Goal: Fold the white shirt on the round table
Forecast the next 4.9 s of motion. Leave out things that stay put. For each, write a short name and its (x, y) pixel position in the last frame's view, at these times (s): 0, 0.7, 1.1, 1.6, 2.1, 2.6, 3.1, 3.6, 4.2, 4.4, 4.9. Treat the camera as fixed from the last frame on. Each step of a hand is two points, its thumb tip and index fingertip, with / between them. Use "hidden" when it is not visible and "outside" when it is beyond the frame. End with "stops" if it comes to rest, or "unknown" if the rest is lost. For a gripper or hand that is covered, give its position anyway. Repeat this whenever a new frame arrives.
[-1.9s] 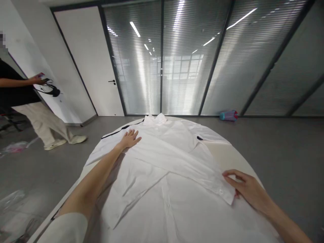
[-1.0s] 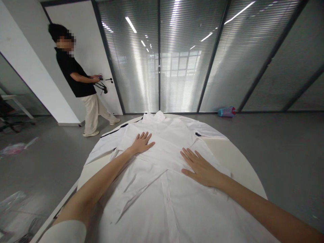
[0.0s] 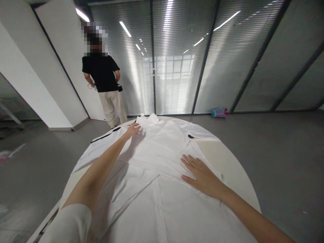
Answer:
left hand: (142, 127)/(140, 125) (142, 120)/(141, 118) (146, 129)/(147, 127) (158, 126)/(158, 122) (154, 127)/(151, 122) (159, 131)/(161, 128) unknown

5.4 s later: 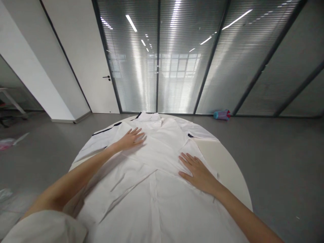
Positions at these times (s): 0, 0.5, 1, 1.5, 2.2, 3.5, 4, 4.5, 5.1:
white long-sleeved shirt: (154, 175) (154, 178) (153, 183) (156, 182) (155, 176) (132, 187) (137, 185) (137, 183) (139, 175)
left hand: (143, 141)/(145, 133) (118, 150)/(120, 141) (117, 177)/(125, 165) (210, 231)/(216, 230) (258, 237)/(254, 237) outside outside outside (180, 237)/(194, 230)

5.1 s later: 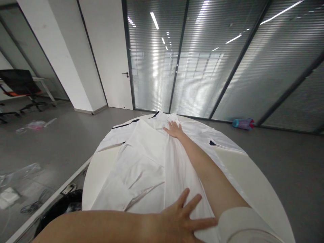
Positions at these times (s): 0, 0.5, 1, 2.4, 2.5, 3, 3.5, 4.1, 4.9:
white long-sleeved shirt: (154, 175) (153, 177) (152, 182) (166, 180) (166, 179) (169, 177) (173, 177) stops
left hand: outside (168, 193)/(172, 190) (121, 156)/(120, 154) (151, 121)/(149, 123) (154, 121)/(151, 122) (163, 129)/(165, 127) unknown
right hand: (163, 128)/(169, 122) (164, 125)/(162, 119) outside outside outside outside outside outside outside/(154, 232)

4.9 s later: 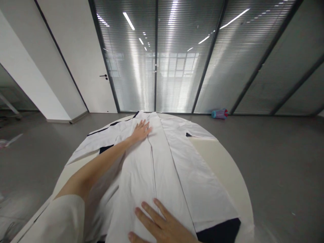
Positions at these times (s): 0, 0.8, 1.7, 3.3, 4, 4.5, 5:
white long-sleeved shirt: (152, 173) (153, 172) (149, 185) (146, 162) (148, 160) (146, 162) (148, 159)
left hand: (152, 132)/(152, 127) (149, 171)/(157, 156) outside (122, 167)/(121, 180) (123, 187)/(124, 156) (135, 176)/(138, 162) (141, 176)/(144, 159)
right hand: outside/(129, 235) outside/(129, 235) outside/(156, 219) (178, 168)/(180, 176) (176, 165)/(174, 157) (158, 172)/(158, 159) (155, 177)/(156, 159)

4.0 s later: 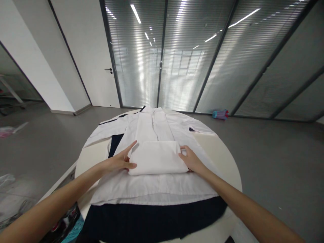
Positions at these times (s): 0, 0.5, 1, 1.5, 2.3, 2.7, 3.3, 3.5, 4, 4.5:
left hand: (138, 165)/(135, 143) (147, 157)/(149, 147) (150, 159)/(153, 146) (154, 158)/(155, 145) (153, 124)/(153, 123) (156, 116)/(155, 115) (160, 114)/(156, 111) (162, 113)/(159, 110) (160, 137)/(159, 134) (145, 130)/(144, 127)
right hand: (180, 153)/(179, 147) (167, 156)/(166, 146) (163, 160)/(163, 147) (160, 157)/(159, 143) (160, 159)/(156, 147) (160, 159)/(157, 147) (160, 159)/(157, 147) (163, 152)/(160, 142) (170, 126)/(173, 125) (168, 129)/(169, 125)

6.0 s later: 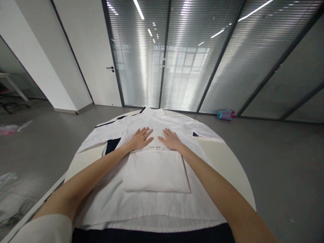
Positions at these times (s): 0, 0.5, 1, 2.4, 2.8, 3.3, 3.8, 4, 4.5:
white long-sleeved shirt: (156, 163) (155, 163) (156, 162) (154, 153) (155, 147) (155, 138) stops
left hand: (152, 138)/(153, 130) (151, 141)/(154, 133) (151, 138)/(153, 134) (128, 166)/(133, 158) (133, 150)/(135, 147) (138, 133)/(139, 135) unknown
right hand: (158, 137)/(163, 130) (157, 138)/(159, 131) (159, 136)/(159, 131) (178, 169)/(172, 161) (175, 159)/(169, 152) (173, 136)/(174, 145) (173, 137)/(174, 137) (172, 134)/(173, 127) (156, 130)/(157, 128)

